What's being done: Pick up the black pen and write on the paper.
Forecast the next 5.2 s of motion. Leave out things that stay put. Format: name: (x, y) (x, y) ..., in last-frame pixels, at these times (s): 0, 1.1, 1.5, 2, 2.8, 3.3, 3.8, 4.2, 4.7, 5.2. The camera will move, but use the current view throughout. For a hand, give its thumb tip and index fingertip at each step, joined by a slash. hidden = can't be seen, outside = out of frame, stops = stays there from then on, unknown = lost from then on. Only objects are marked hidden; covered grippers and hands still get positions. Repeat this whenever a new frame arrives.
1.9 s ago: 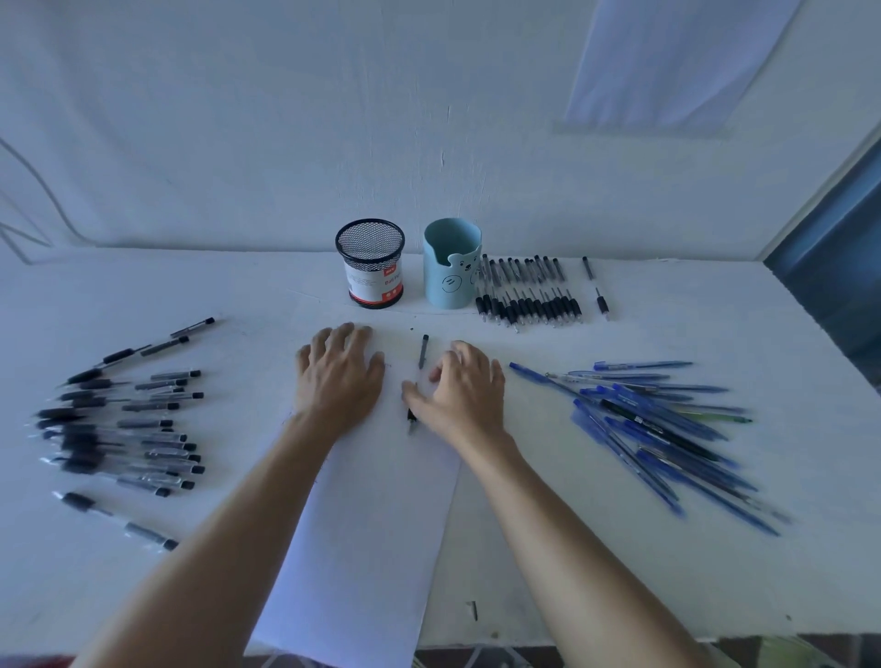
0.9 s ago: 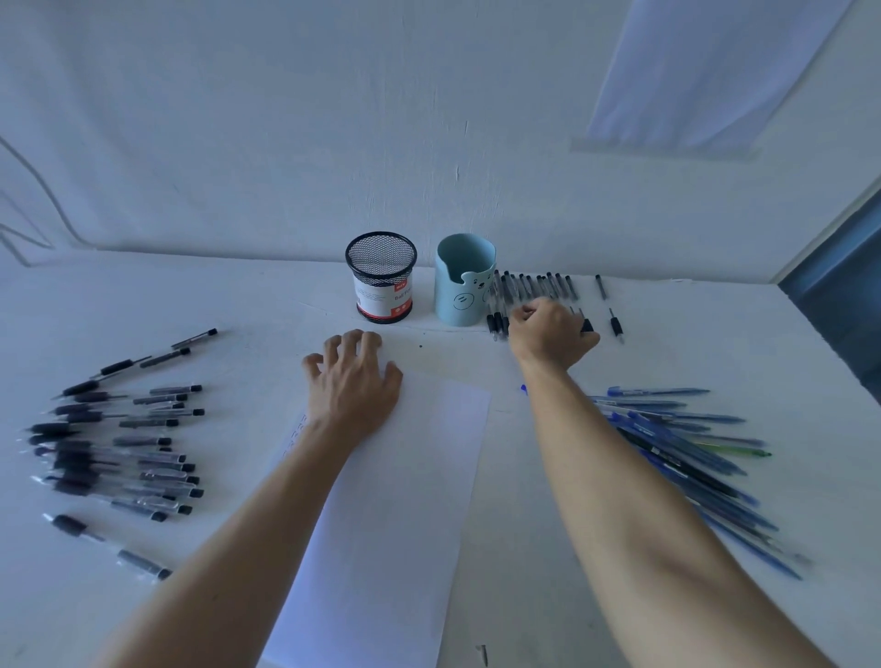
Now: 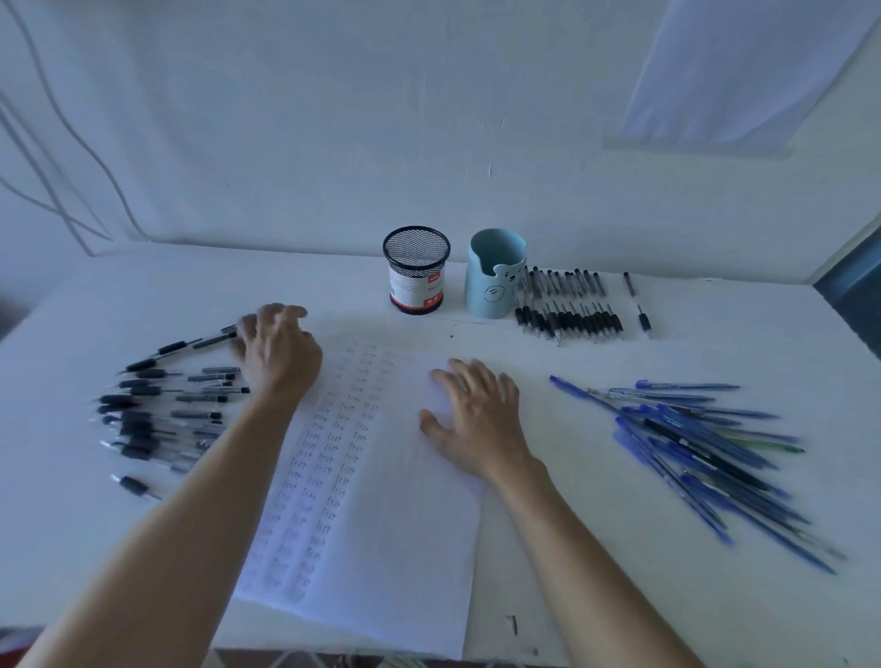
black retractable pen: (209, 337) (376, 339) (377, 352) (400, 335) (388, 332) (389, 335) (393, 335) (395, 338) (397, 333) (425, 348)
white paper sheet with scribbles: (379, 489) (386, 505) (391, 514) (394, 498) stops
left hand: (296, 336)/(296, 311) (376, 287)/(395, 344) (398, 315)/(415, 309) (435, 333)/(427, 336) (394, 360)/(389, 348) (394, 359)/(390, 349) (401, 357)/(395, 350) (402, 359)/(395, 351) (404, 299)/(398, 319) (433, 322)/(424, 350)
right hand: (425, 413)/(432, 372) (432, 426)/(447, 376) (432, 433)/(453, 385) (433, 430)/(443, 374) (431, 430)/(442, 374) (431, 430)/(442, 373) (431, 430)/(442, 373) (431, 431)/(442, 374) (464, 402)/(472, 363) (471, 403)/(480, 364)

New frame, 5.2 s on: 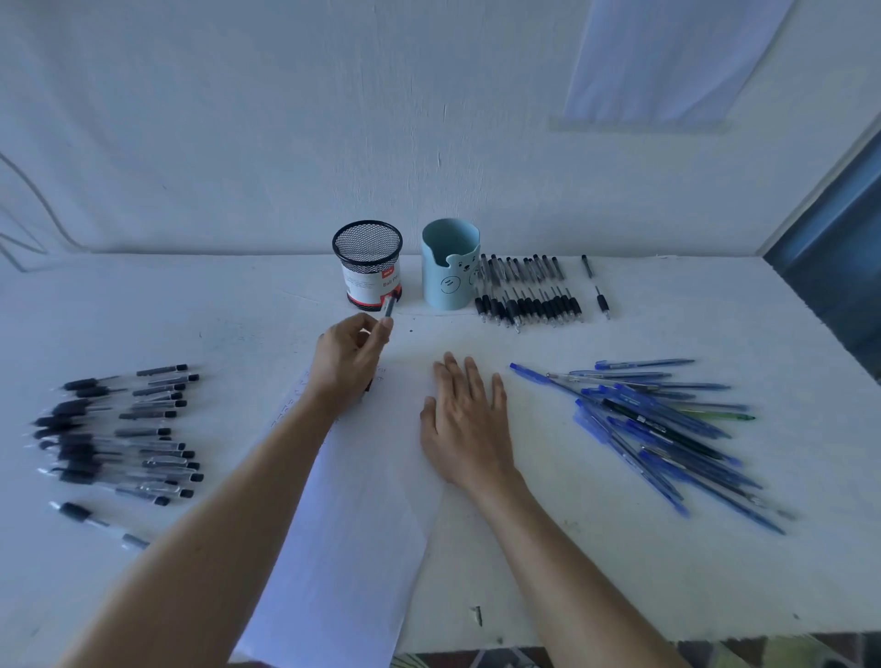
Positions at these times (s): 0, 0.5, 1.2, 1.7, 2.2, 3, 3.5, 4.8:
black retractable pen: (380, 344) (413, 379) (436, 365) (529, 288) (524, 290) hidden hidden hidden
black retractable pen: (124, 376) (124, 376) (124, 376) (124, 376) (124, 376) (124, 376) (128, 377) (304, 361)
left hand: (387, 317)/(380, 346) (385, 336)/(379, 343) (368, 349)/(359, 326) (375, 338)/(360, 321) (376, 339)/(360, 322) (299, 335)/(316, 319) (203, 383)/(179, 364) (292, 285)/(328, 337)
right hand: (431, 397)/(440, 357) (433, 397)/(439, 362) (437, 361)/(442, 366) (534, 288)/(532, 297) (524, 284)/(528, 290) (391, 408)/(399, 363) (391, 410)/(399, 361) (380, 417)/(400, 365)

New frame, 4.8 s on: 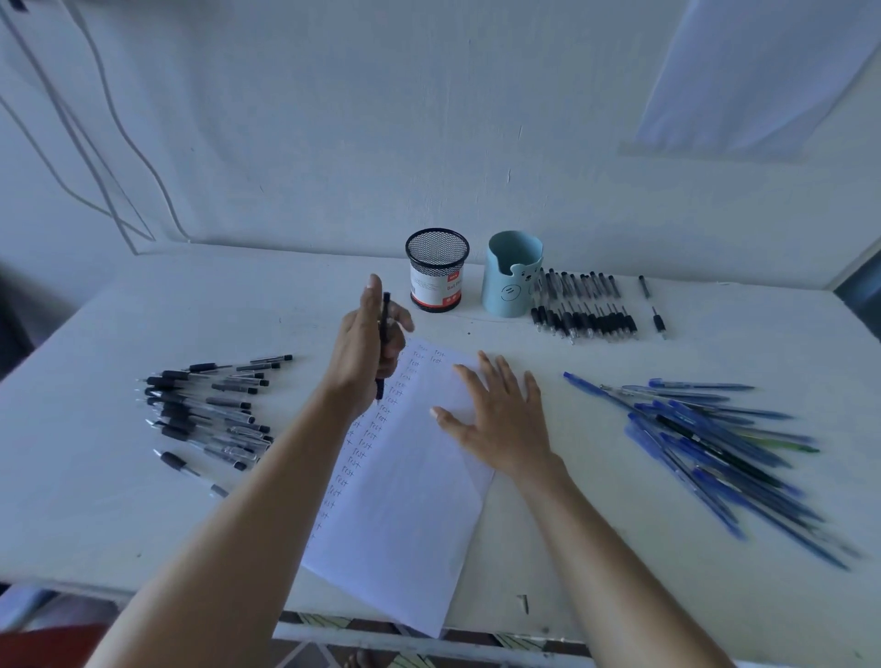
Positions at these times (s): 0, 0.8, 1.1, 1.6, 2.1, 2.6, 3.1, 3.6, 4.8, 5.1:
black retractable pen: (383, 347) (414, 324) (402, 321) (404, 320) (412, 321) (413, 323) (415, 325) (419, 327) (437, 336) (452, 364)
white paper sheet with scribbles: (402, 479) (419, 470) stops
left hand: (378, 279)/(404, 328) (394, 296)/(429, 322) (440, 321)/(426, 321) (428, 345)/(410, 342) (420, 347)/(412, 337) (421, 347)/(413, 338) (419, 348)/(416, 339) (425, 349)/(417, 341) (445, 312)/(445, 339) (463, 357)/(446, 359)
right hand: (438, 409)/(458, 364) (454, 408)/(457, 366) (452, 410)/(456, 368) (451, 410)/(458, 368) (451, 409)/(458, 366) (451, 409)/(458, 366) (452, 409)/(458, 366) (451, 410)/(458, 367) (483, 392)/(490, 355) (487, 393)/(491, 356)

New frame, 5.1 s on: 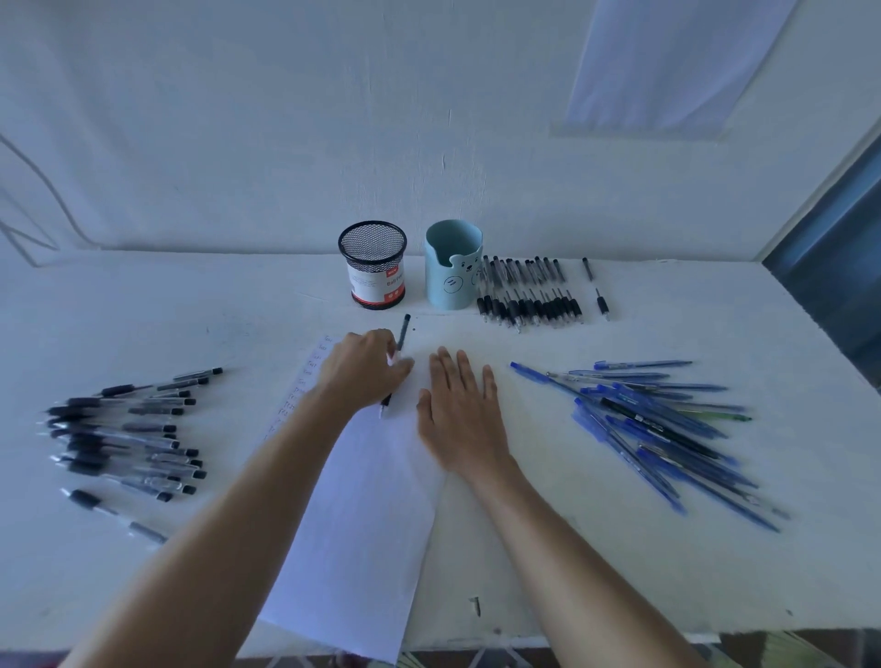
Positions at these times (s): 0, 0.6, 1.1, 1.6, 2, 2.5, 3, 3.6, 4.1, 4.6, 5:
black retractable pen: (395, 364) (416, 373) (462, 350) (529, 290) (527, 291) hidden hidden hidden hidden hidden hidden
black retractable pen: (160, 381) (160, 381) (160, 381) (160, 381) (160, 381) (160, 381) (159, 385) (251, 339) (313, 341) (335, 333) (340, 331)
white paper sheet with scribbles: (358, 490) (358, 490) (358, 490) (358, 490) (358, 490) (363, 474) (337, 474) (347, 492) stops
left hand: (407, 356)/(391, 358) (359, 352)/(346, 325) (361, 350)/(346, 330) (365, 341)/(348, 329) (364, 342)/(349, 329) (351, 339)/(324, 314) (213, 383)/(210, 372) (274, 317)/(267, 309) (330, 305)/(341, 313) (324, 309)/(367, 320) (379, 333)/(370, 336)
right hand: (430, 392)/(436, 352) (406, 365)/(432, 363) (461, 352)/(467, 358) (534, 286)/(533, 293) (520, 285)/(533, 290) (403, 380)/(401, 365) (381, 414)/(386, 373) (370, 430)/(389, 384) (392, 409)/(401, 364) (399, 412)/(407, 362) (395, 411)/(408, 363)

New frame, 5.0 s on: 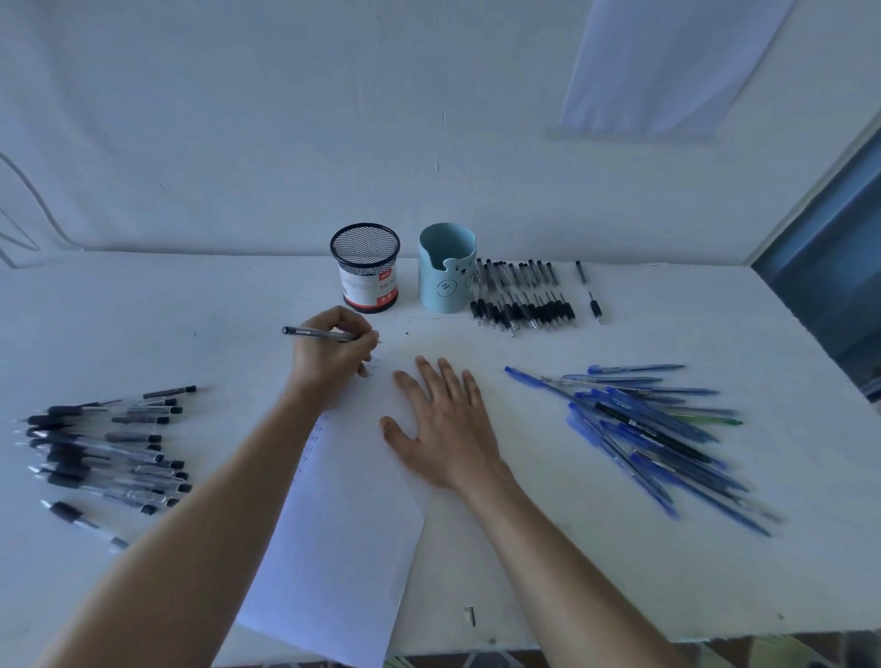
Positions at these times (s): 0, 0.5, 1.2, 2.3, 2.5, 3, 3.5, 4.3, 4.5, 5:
black retractable pen: (332, 336) (328, 334) (332, 335) (338, 337) (320, 331) (342, 331) (362, 367) (384, 383) (384, 383) (450, 338)
left hand: (372, 337)/(363, 341) (343, 358)/(330, 354) (342, 358)/(333, 354) (345, 358)/(341, 353) (344, 310)/(335, 323) (328, 295)/(357, 319) (385, 337)/(384, 346) (347, 361)/(341, 329) stops
right hand: (388, 417)/(401, 367) (390, 417)/(400, 367) (388, 416)/(401, 365) (387, 416)/(402, 365) (388, 416)/(401, 365) (403, 401)/(415, 361) (416, 401)/(415, 367) (398, 375)/(419, 359) (376, 371)/(405, 370) (451, 336)/(460, 337)

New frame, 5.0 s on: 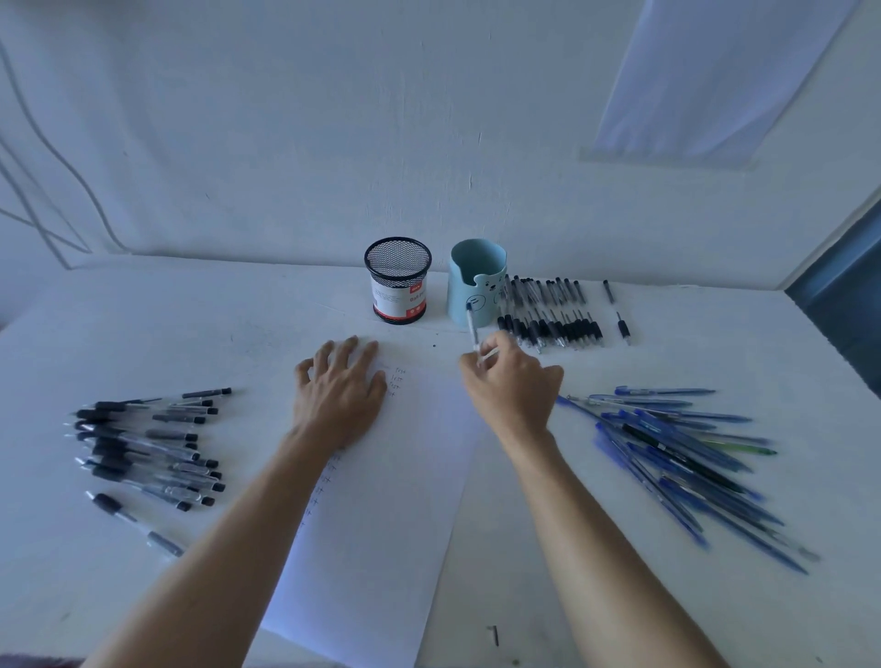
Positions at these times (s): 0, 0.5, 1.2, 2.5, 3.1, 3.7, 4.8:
black retractable pen: (479, 353) (564, 302) hidden hidden hidden hidden hidden
black retractable pen: (161, 399) (161, 399) (161, 399) (286, 359) (304, 380) (348, 352) (356, 350)
white paper sheet with scribbles: (372, 507) (372, 507) (372, 507) (372, 507) (359, 494) (365, 502) (365, 502)
left hand: (380, 370)/(373, 340) (380, 361)/(372, 341) (379, 362)/(372, 342) (306, 345)/(309, 333) (297, 317)/(325, 312) (391, 352)/(375, 354) (367, 373)/(357, 366)
right hand: (480, 350)/(488, 352) (569, 299)/(565, 305) (532, 311)/(536, 311) (397, 432)/(408, 384) (396, 435)/(407, 385) (391, 442)/(419, 382) (392, 433)/(419, 381)

